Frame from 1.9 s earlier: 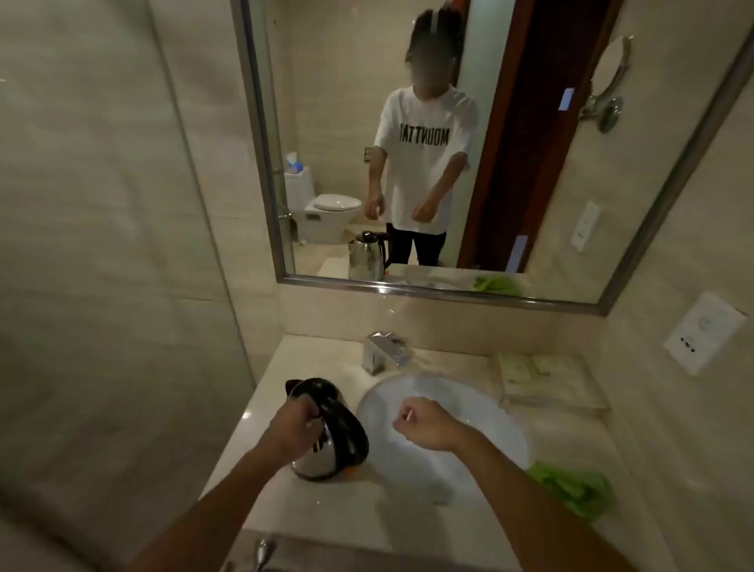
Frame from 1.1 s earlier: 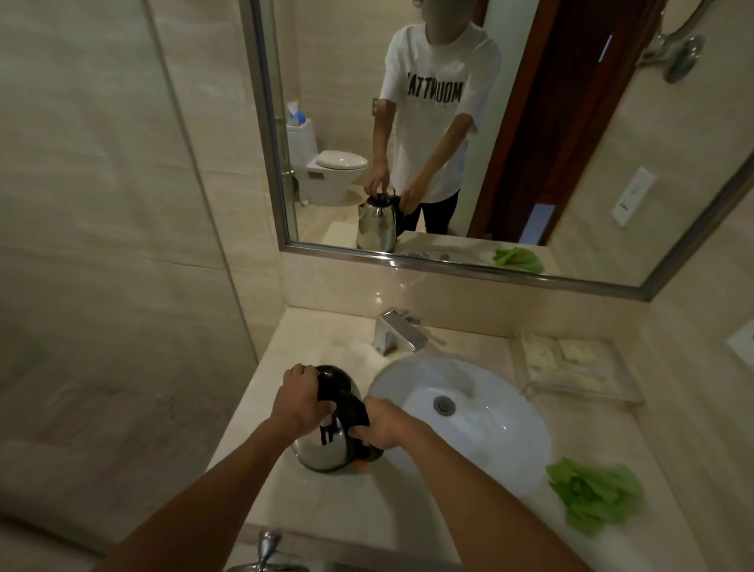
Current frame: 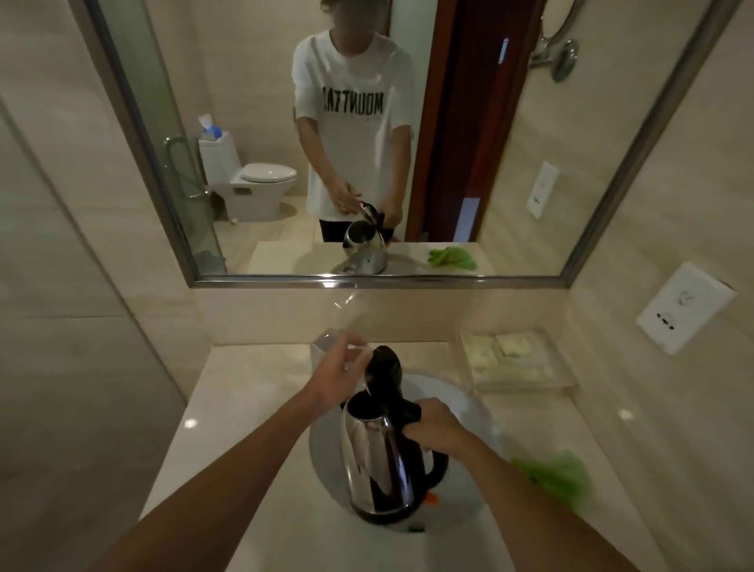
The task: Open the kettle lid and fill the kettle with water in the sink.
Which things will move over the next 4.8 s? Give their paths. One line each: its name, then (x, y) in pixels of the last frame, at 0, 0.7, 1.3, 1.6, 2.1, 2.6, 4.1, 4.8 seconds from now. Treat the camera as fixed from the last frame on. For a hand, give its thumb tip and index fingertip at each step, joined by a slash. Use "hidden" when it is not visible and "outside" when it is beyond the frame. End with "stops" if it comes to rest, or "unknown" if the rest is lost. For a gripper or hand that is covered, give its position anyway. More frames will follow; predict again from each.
steel electric kettle with black lid and handle: (382, 454) (392, 428) (375, 416) (371, 415) (371, 417) stops
left hand: (369, 354)/(368, 348) (356, 354)/(358, 350) (360, 351)/(357, 340) (359, 350)/(358, 340) (361, 347)/(356, 344) (359, 351)/(356, 351) (368, 413)/(354, 401) (364, 413)/(353, 406)
right hand: (407, 433)/(409, 434) (410, 414)/(413, 408) (397, 409)/(397, 403) (391, 406)/(393, 403) (391, 407)/(392, 404) (391, 407)/(391, 405) (391, 415)/(388, 408) (387, 414)/(386, 409)

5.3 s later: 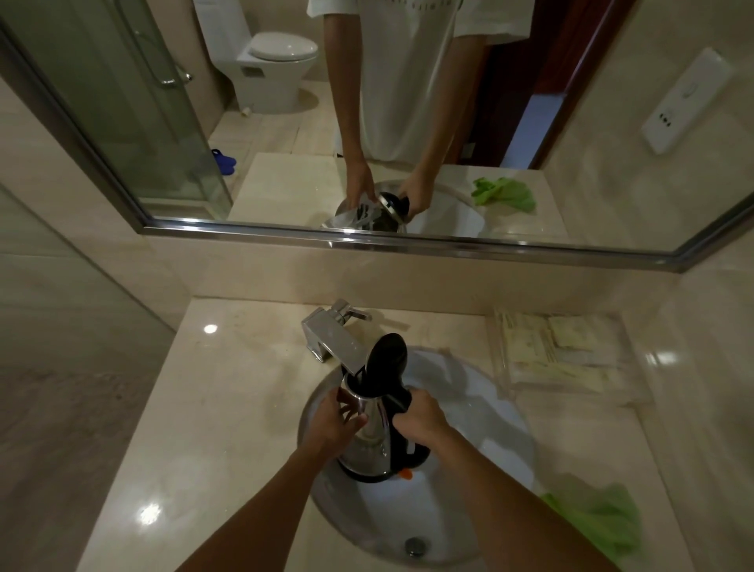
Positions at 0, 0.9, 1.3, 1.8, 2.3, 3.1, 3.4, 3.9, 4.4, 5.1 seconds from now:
left hand: (366, 415)/(355, 404) (367, 418)/(352, 400) (370, 426)/(357, 404) (367, 423)/(354, 403) (368, 421)/(352, 396) (367, 418)/(359, 403) (365, 411)/(359, 398) (366, 406)/(351, 389) stops
right hand: (394, 420)/(395, 404) (394, 421)/(396, 405) (401, 431)/(405, 415) (397, 426)/(403, 409) (396, 425)/(399, 404) (400, 423)/(401, 402) (403, 418)/(402, 407) (406, 407)/(404, 398) stops

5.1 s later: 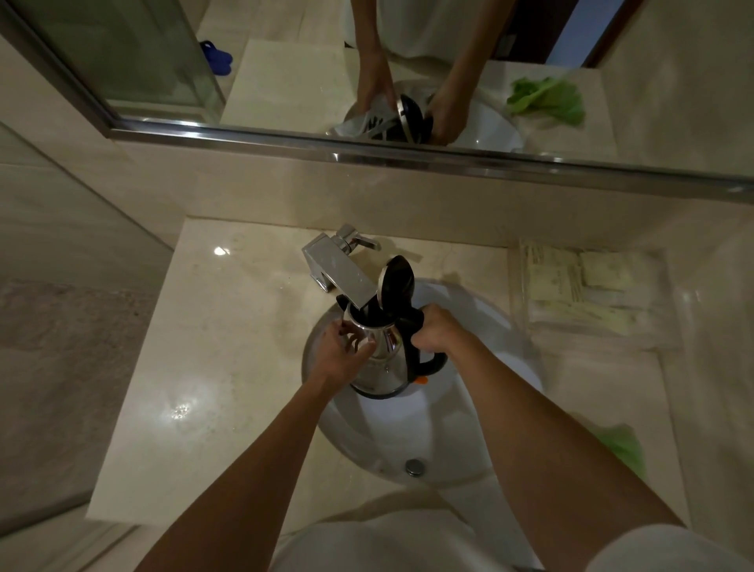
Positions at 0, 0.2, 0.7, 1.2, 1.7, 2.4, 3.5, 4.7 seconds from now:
left hand: (373, 340)/(358, 327) (373, 341)/(353, 325) (374, 348)/(359, 330) (374, 348)/(349, 321) (380, 344)/(340, 316) (378, 346)/(340, 317) (378, 349)/(342, 318) (390, 336)/(349, 312)

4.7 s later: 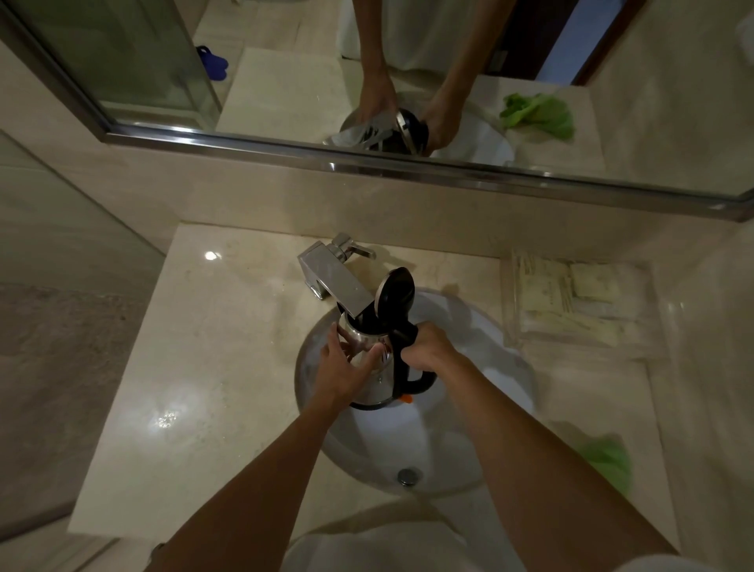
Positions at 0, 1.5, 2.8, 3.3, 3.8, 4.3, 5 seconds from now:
left hand: (385, 345)/(344, 320) (373, 347)/(355, 346) (367, 348)/(343, 338) (366, 353)/(340, 341) (365, 356)/(346, 344) stops

